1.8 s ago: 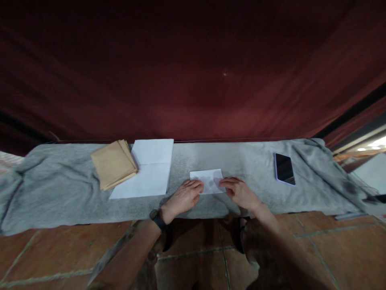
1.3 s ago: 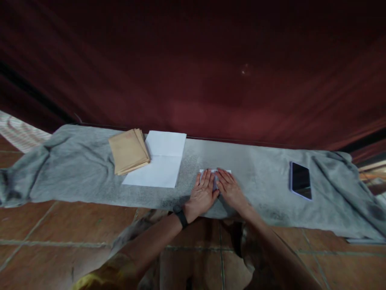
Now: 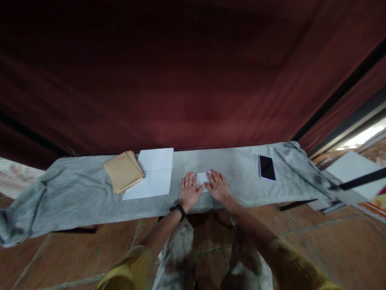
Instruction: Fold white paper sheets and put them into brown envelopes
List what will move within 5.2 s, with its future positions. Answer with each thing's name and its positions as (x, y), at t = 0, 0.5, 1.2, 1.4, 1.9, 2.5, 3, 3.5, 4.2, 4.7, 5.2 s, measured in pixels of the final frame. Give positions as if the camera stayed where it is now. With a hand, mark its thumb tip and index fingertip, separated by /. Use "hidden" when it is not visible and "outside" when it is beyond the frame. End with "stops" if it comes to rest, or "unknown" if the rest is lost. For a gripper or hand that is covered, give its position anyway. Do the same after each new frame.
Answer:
left hand: (203, 186)/(196, 176) (197, 191)/(194, 181) (200, 191)/(194, 181) (200, 192)/(194, 182) (200, 192)/(195, 181) (206, 189)/(198, 180) (201, 193)/(196, 182) (200, 194)/(196, 185) (199, 182)/(199, 184) (194, 190)/(193, 179) (206, 194)/(206, 184)
right hand: (207, 184)/(208, 174) (207, 184)/(208, 174) (208, 184)/(209, 174) (208, 185)/(209, 174) (209, 194)/(206, 184) (213, 197)/(209, 188) (202, 187)/(198, 180) (214, 189)/(213, 178) (221, 180)/(218, 180) (219, 177)/(218, 177) (211, 192)/(208, 184)

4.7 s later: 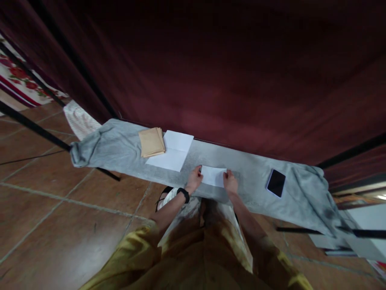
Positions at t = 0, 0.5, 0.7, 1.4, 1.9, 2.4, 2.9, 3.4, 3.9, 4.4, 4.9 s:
left hand: (201, 176)/(202, 168) (209, 183)/(212, 176) (213, 190)/(213, 179) (214, 192)/(213, 180) (213, 178)/(211, 169) (209, 183)/(206, 172) (209, 182)/(206, 171) (209, 183)/(208, 173) (198, 175)/(198, 169) (150, 148)/(144, 149) (146, 142)/(142, 142)
right hand: (226, 174)/(225, 173) (214, 184)/(214, 176) (216, 184)/(214, 177) (215, 183)/(217, 174) (215, 184)/(214, 175) (215, 184)/(215, 175) (226, 189)/(226, 178) (212, 183)/(212, 175) (214, 184)/(216, 174) (213, 185)/(215, 175) (214, 188)/(212, 181)

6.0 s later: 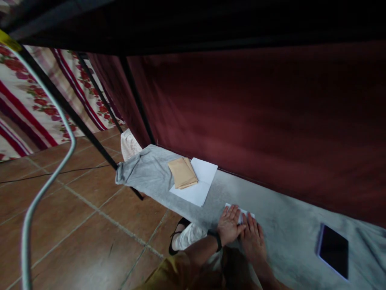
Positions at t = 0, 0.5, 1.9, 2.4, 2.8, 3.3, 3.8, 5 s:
left hand: (246, 228)/(241, 213) (234, 220)/(235, 209) (239, 224)/(236, 210) (234, 221)/(234, 208) (235, 220)/(232, 205) (235, 231)/(233, 215) (239, 221)/(236, 208) (228, 230)/(234, 230)
right hand: (245, 233)/(242, 219) (236, 224)/(233, 214) (242, 234)/(239, 221) (239, 226)/(237, 215) (242, 229)/(244, 215) (248, 233)/(253, 221) (249, 238)/(249, 224) (251, 245)/(247, 229)

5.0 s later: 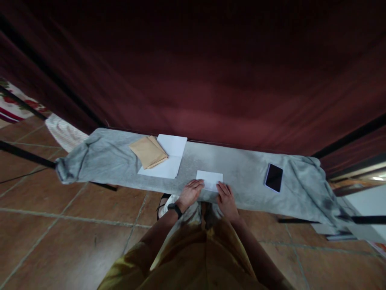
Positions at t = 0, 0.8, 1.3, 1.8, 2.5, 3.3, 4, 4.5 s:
brown envelope: (147, 151) (147, 151) (145, 152) (134, 157) (180, 175) (199, 176) (208, 188) (204, 196)
left hand: (200, 191)/(205, 189) (205, 192)/(204, 181) (144, 157)/(142, 161) (135, 158)/(133, 158) (193, 186)/(191, 183) (187, 182)/(183, 184) (205, 206)/(204, 191) (210, 211)/(212, 192)
right hand: (219, 196)/(215, 186) (206, 185)/(204, 177) (208, 186)/(204, 180) (208, 187)/(203, 181) (202, 182)/(200, 180) unknown

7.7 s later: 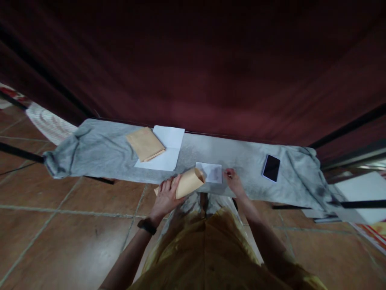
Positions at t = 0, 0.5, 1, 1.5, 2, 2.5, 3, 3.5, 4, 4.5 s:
folded white paper: (209, 172) (208, 171) (219, 169) (216, 176) (218, 178) (220, 175) (226, 177) (224, 176) (226, 176) hidden
brown envelope: (181, 185) (179, 186) (184, 180) (185, 180) (192, 180) (198, 181) (202, 182) (202, 184) (204, 181) (208, 180)
left hand: (183, 196)/(180, 176) (181, 198)/(177, 179) (185, 193)/(182, 171) (185, 193)/(184, 171) (189, 191)/(192, 170) (197, 192)/(204, 171) (202, 196)/(209, 175) (206, 196)/(213, 176) (207, 193)/(216, 175) (208, 192)/(219, 174)
right hand: (222, 172)/(223, 172) (215, 171)/(220, 171) (229, 174)/(228, 171) (227, 175)/(227, 179) (222, 176)/(222, 181) (219, 175)/(216, 178) (224, 174)/(221, 176) (220, 183)/(219, 185) (223, 181)/(224, 177) (224, 181)/(221, 178)

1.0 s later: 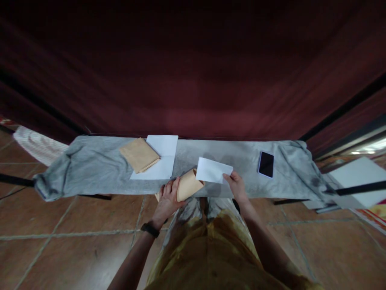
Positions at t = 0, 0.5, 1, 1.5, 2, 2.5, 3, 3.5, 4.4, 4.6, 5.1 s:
folded white paper: (214, 172) (212, 180) (214, 181) (216, 178) (222, 179) (220, 179) (222, 178) hidden hidden hidden hidden
brown envelope: (181, 187) (182, 187) (188, 187) (195, 186) (199, 187) (199, 189) (201, 186) (204, 184) (207, 175) stops
left hand: (183, 200)/(178, 178) (183, 201)/(179, 178) (187, 198)/(187, 176) (195, 198)/(200, 176) (201, 201)/(205, 179) (205, 201)/(209, 180) (205, 198)/(212, 178) (206, 196)/(214, 177) (205, 188)/(208, 190) (211, 183)/(209, 183) (209, 184)/(206, 185)
right hand: (224, 175)/(223, 173) (222, 177)/(223, 181) (218, 179)/(218, 183) (215, 178)/(212, 181) (220, 177)/(217, 179) (217, 186)/(216, 188) (220, 183)/(220, 180) (220, 183)/(218, 181) (223, 177)/(219, 177) (222, 179)/(219, 177) (220, 183)/(219, 180)

